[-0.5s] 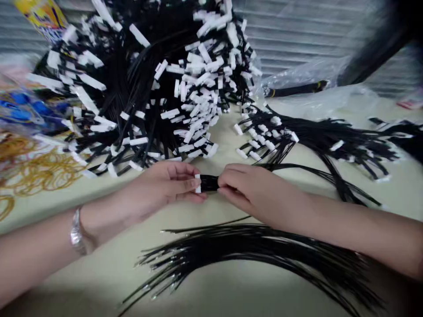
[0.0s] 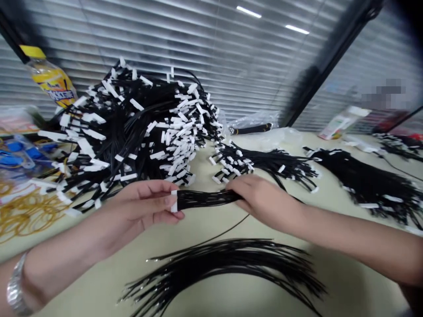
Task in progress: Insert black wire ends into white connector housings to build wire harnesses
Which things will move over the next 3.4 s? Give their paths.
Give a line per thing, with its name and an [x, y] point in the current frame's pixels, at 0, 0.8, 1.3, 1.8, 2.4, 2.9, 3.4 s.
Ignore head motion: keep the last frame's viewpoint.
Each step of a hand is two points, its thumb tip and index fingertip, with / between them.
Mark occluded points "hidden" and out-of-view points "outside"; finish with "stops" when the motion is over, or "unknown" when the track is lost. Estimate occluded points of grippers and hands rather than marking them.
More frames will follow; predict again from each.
black wire harness with white connectors: [215, 197] [287, 92] [322, 127] [300, 169] [298, 167] [309, 153] [256, 194]
left hand: [179, 200]/[180, 190] [168, 186]/[178, 187] [175, 195]/[179, 192] [270, 238]/[274, 232] [297, 232]/[286, 206] [285, 207]/[274, 199] [224, 146]/[227, 161]
right hand: [235, 196]/[228, 196] [280, 113]/[269, 130] [324, 109]/[317, 123] [302, 157]/[297, 162] [298, 155]/[294, 159] [303, 156]/[308, 171] [271, 219]/[276, 225]

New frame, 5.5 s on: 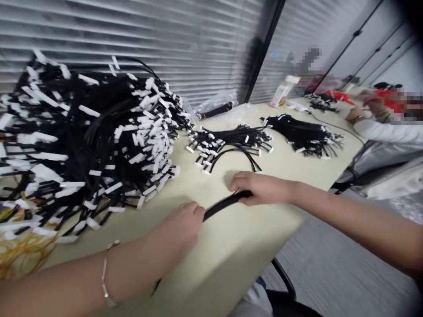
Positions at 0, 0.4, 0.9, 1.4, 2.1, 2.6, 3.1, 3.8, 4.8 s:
black wire harness with white connectors: hidden hidden hidden hidden [233, 133] [228, 122] [207, 164] [190, 184] [193, 178]
right hand: [242, 201]/[232, 194] [234, 192]/[229, 190] [238, 194]/[230, 195] [246, 154]/[244, 155] [221, 128]/[218, 128] [214, 94]/[215, 100] [188, 172]/[186, 175] [189, 242]/[190, 248] [176, 172]/[181, 176]

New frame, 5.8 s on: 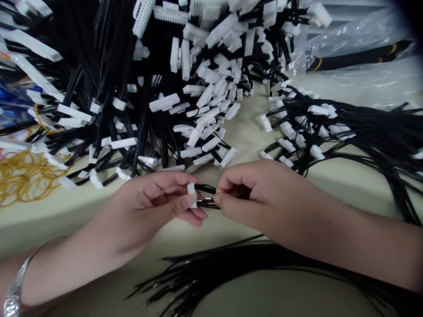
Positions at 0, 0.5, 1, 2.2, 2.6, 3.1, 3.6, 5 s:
black wire harness with white connectors: [211, 194] [207, 195] [204, 200] [226, 199] [252, 202] [241, 208] [241, 195] [227, 196]
single black wire: [217, 202] [211, 203] [205, 206] hidden hidden hidden hidden hidden
single black wire: hidden hidden hidden hidden hidden hidden [219, 247] [243, 193]
left hand: [205, 201]/[205, 194] [200, 201]/[206, 193] [203, 205]/[206, 196] [194, 195]/[198, 190] [197, 199]/[204, 192] [196, 200]/[202, 191] [199, 198]/[202, 189] [199, 197]/[199, 189]
right hand: [222, 200]/[229, 216] [216, 200]/[216, 214] [212, 201]/[213, 219] [237, 197]/[239, 203] [226, 295]/[222, 316] [238, 306]/outside [234, 246]/[237, 268] [246, 192]/[261, 214]

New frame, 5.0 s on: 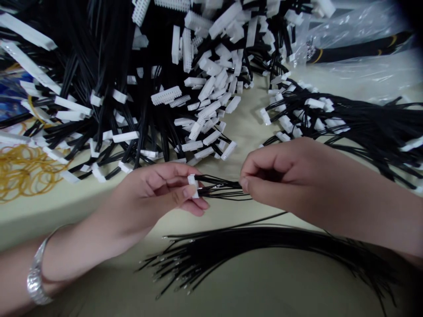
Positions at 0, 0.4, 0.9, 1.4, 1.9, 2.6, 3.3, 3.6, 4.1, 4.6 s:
black wire harness with white connectors: [228, 188] [229, 188] [226, 188] [216, 190] [217, 190] [215, 190] [210, 191] [226, 192] [214, 190] [212, 193]
single black wire: [243, 184] [243, 181] [240, 183] [226, 186] [225, 190] [223, 190] [217, 191] [232, 168] [223, 187] [220, 190]
left hand: [201, 188]/[201, 182] [203, 186]/[203, 180] [202, 188]/[203, 180] [202, 191]/[204, 183] [203, 192]/[206, 182] [200, 192]/[205, 182] [204, 195]/[205, 185] [203, 192]/[204, 182] [203, 193]/[205, 183] [204, 196]/[206, 185]
right hand: [246, 183]/[260, 203] [245, 181]/[260, 201] [244, 184]/[258, 202] [230, 189]/[240, 204] [231, 195]/[242, 212] [230, 193]/[238, 208] [223, 192]/[236, 209] [239, 178]/[245, 196] [230, 191]/[240, 208] [225, 193]/[236, 212]

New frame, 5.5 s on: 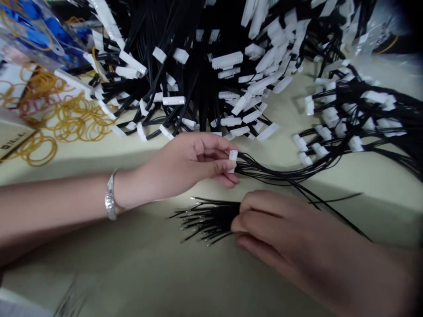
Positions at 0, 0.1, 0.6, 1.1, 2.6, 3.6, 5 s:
black wire harness with white connectors: [281, 176] [280, 176] [282, 171] [253, 167] [250, 166] [251, 167] [254, 154]
single black wire: hidden hidden [257, 221] [263, 163] [258, 166] [253, 166] hidden
left hand: [236, 165]/[242, 157] [235, 164]/[242, 157] [241, 162]/[240, 156] [236, 163]/[240, 155] [236, 164]/[241, 156] [244, 165]/[244, 160] [242, 155]/[240, 147]
right hand: [249, 232]/[245, 251] [244, 231]/[243, 250] [271, 207]/[260, 223] [266, 161]/[277, 179] [263, 168]/[272, 183] [261, 167]/[261, 177] [267, 173]/[261, 187]

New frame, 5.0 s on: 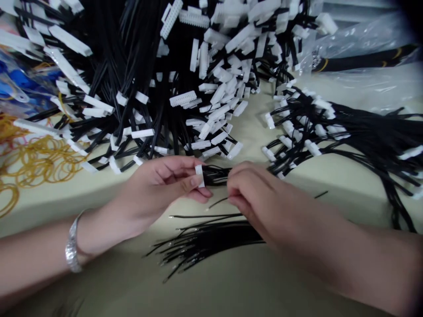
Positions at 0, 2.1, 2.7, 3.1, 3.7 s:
black wire harness with white connectors: [221, 175] hidden [242, 196] [254, 200] [249, 200]
left hand: [209, 179]/[209, 170] [222, 282]/[243, 244] [211, 195]/[194, 220] [207, 191]/[194, 218] [208, 192]/[193, 219]

